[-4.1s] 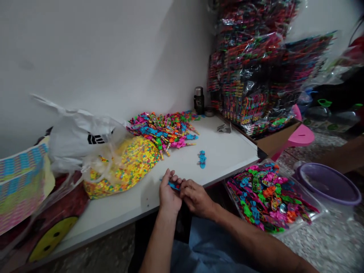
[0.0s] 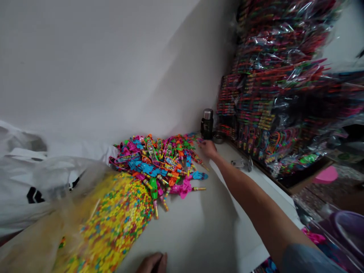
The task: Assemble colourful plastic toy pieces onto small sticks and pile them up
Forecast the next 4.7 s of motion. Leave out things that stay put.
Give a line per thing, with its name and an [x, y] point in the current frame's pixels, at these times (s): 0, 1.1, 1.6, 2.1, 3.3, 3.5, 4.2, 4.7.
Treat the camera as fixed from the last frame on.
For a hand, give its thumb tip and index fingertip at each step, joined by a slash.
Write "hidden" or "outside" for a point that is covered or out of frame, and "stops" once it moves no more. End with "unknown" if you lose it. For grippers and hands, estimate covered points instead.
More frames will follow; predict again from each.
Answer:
blue toy on a stick: hidden hidden [332, 230] [282, 200] outside outside outside outside
right hand: [199, 143]/[200, 146] [308, 264]/outside [304, 225]/[299, 216] [275, 203]/[274, 201] outside outside outside outside

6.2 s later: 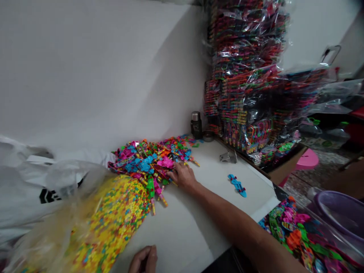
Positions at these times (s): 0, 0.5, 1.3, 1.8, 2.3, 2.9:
right hand: [170, 172]/[174, 167] [184, 163]/[185, 166] [179, 184]/[180, 181] [187, 156]/[188, 155] [179, 182]/[183, 177] [175, 170]/[179, 169]

